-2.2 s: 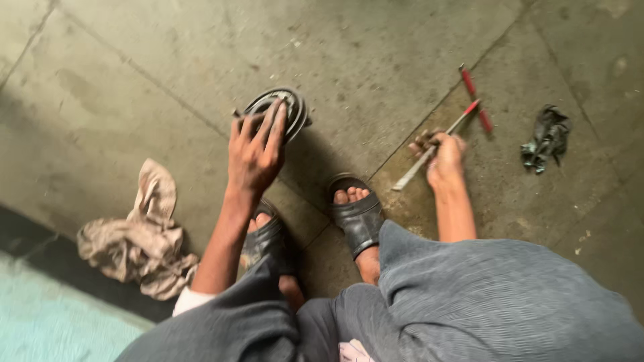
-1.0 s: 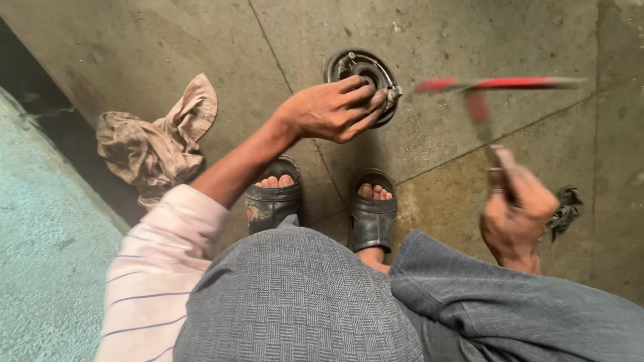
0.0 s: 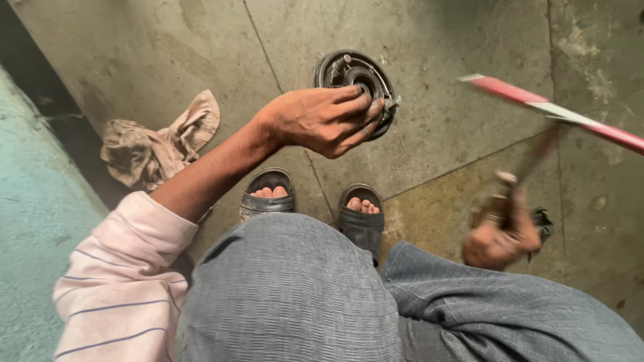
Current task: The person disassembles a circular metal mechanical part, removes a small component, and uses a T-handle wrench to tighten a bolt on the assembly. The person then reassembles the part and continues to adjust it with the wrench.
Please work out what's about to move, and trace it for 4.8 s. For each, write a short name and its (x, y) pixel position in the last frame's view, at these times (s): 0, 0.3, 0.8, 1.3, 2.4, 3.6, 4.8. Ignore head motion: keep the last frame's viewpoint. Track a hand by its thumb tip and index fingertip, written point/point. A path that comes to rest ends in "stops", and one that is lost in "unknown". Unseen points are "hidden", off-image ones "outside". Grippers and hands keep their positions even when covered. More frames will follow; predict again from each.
circular metal brake plate with lever: (355, 94) (356, 108) (367, 169) (360, 163) (350, 164) (343, 143) (340, 138)
red-handled T-handle socket wrench: (518, 176) (518, 157) (430, 138) (408, 133) stops
left hand: (353, 126)/(373, 112) (363, 118)/(360, 104) (355, 153)/(346, 154) (350, 149)/(346, 147) (332, 146)/(333, 119) (323, 121)/(336, 119) (325, 124)/(331, 112)
right hand: (490, 197)/(493, 173) (491, 175)/(487, 160) (425, 162)/(432, 146) (374, 160)/(381, 129) (358, 140)/(342, 129) (358, 139)/(365, 130) (336, 143)/(348, 135)

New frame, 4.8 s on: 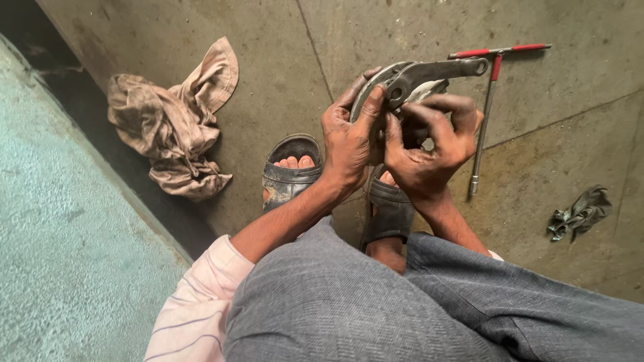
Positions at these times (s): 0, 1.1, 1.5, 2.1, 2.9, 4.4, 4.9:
right hand: (390, 116)/(408, 107) (391, 116)/(403, 111) (387, 118)/(406, 110) (387, 120)/(407, 111) (397, 118)/(411, 107) (403, 121)/(410, 112) (392, 118)/(410, 114)

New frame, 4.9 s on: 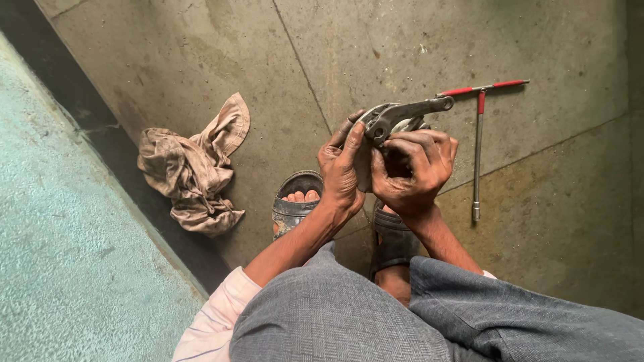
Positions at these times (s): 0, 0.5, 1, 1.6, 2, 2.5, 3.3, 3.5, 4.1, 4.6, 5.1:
circular metal brake plate with lever: (388, 143) (389, 141) (385, 144) (392, 142) (388, 143) (389, 145) (380, 159) (385, 172) (394, 171) stops
red-handled T-handle socket wrench: (479, 147) (479, 147) (479, 147) (479, 147) (479, 147) (479, 147) (479, 147) (479, 147) (542, 181) (445, 203) (460, 197)
left hand: (360, 129)/(363, 113) (363, 129)/(366, 113) (363, 128)/(365, 114) (365, 131)/(368, 116) (362, 129)/(365, 115) (362, 129)/(368, 117) (357, 143)/(366, 136) (363, 151)/(368, 144) (374, 149)/(378, 141) (376, 143)/(381, 139) (377, 142)/(382, 135)
right hand: (377, 150)/(390, 146) (383, 149)/(393, 140) (388, 145)/(392, 138) (386, 151)/(396, 140) (389, 149)/(396, 138) (385, 149)/(392, 140) (423, 147)/(425, 140) (486, 116)/(491, 93) (557, 160)/(558, 158) (485, 221)/(483, 213) (502, 214)/(505, 203)

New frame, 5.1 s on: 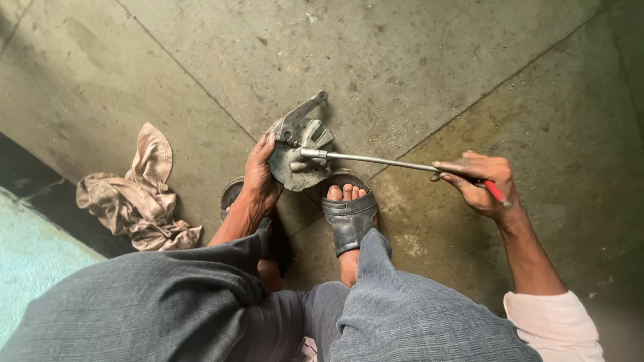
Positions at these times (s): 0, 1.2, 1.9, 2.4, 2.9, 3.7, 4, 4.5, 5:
circular metal brake plate with lever: (301, 157) (302, 105) (321, 97) (319, 78) (321, 75) (325, 74) stops
red-handled T-handle socket wrench: (397, 164) (346, 68) (330, 70) (396, 115) (404, 174) (397, 170) (407, 172) (408, 166) (407, 172)
left hand: (271, 133)/(284, 122) (283, 156)/(263, 113) (299, 136)/(292, 89) (329, 125)/(301, 103) (325, 120)/(305, 100) (331, 123)/(307, 95) (329, 118)/(309, 95) (319, 119)/(305, 95) (297, 96)/(315, 86)
right hand: (443, 174)/(438, 160) (309, 156)/(333, 115) (332, 138)/(341, 114) (442, 164)/(432, 160) (429, 214)/(435, 203) (419, 216)/(424, 207) (429, 214)/(434, 196) (436, 212)/(438, 195) (434, 211)/(437, 193)

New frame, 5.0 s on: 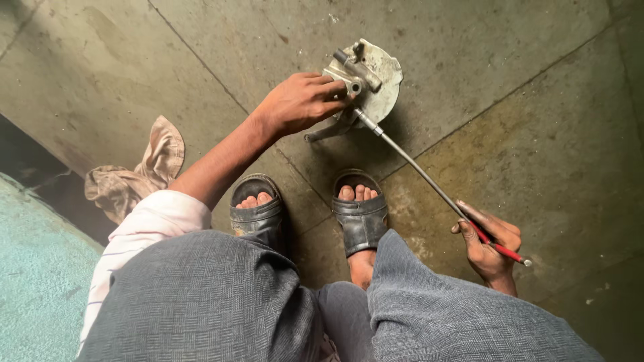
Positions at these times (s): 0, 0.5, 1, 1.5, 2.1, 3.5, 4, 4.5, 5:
red-handled T-handle socket wrench: (428, 180) (431, 177) (429, 176) (446, 175) (439, 168) (435, 174) (434, 178) (429, 183) (429, 173)
left hand: (333, 104)/(351, 95) (338, 108)/(350, 93) (345, 112)/(346, 94) (337, 116)/(349, 91) (348, 120)/(337, 92) (346, 113)/(344, 94) (356, 123)/(342, 99) (357, 120)/(337, 100) (346, 121)/(337, 98)
right hand: (460, 216)/(463, 200) (469, 214)/(467, 197) (493, 199)/(467, 194) (549, 218)/(549, 214) (485, 220)/(508, 182) (496, 209)/(469, 203) (465, 224)/(471, 206) (454, 219)/(458, 203) (458, 211)/(459, 196)

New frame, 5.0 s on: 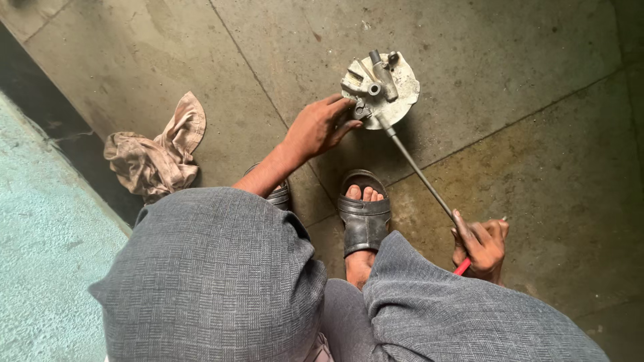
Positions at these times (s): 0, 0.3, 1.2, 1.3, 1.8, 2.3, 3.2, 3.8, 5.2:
red-handled T-handle socket wrench: (430, 188) (426, 188) (440, 176) (445, 181) (446, 195) (424, 188) (446, 172) (443, 169) (426, 184)
left hand: (360, 125)/(354, 103) (354, 126)/(356, 99) (361, 123)/(355, 100) (361, 122)/(353, 99) (355, 112)/(351, 103) (352, 98)/(347, 111) (351, 99)/(350, 110) (347, 99)/(344, 115) (352, 96)/(347, 109)
right hand: (453, 228)/(456, 213) (456, 229)/(456, 211) (477, 213)/(475, 196) (482, 210)/(474, 197) (474, 230)/(474, 214) (444, 226)/(451, 209) (481, 213)/(472, 192) (483, 202)/(476, 182) (457, 218)/(455, 201)

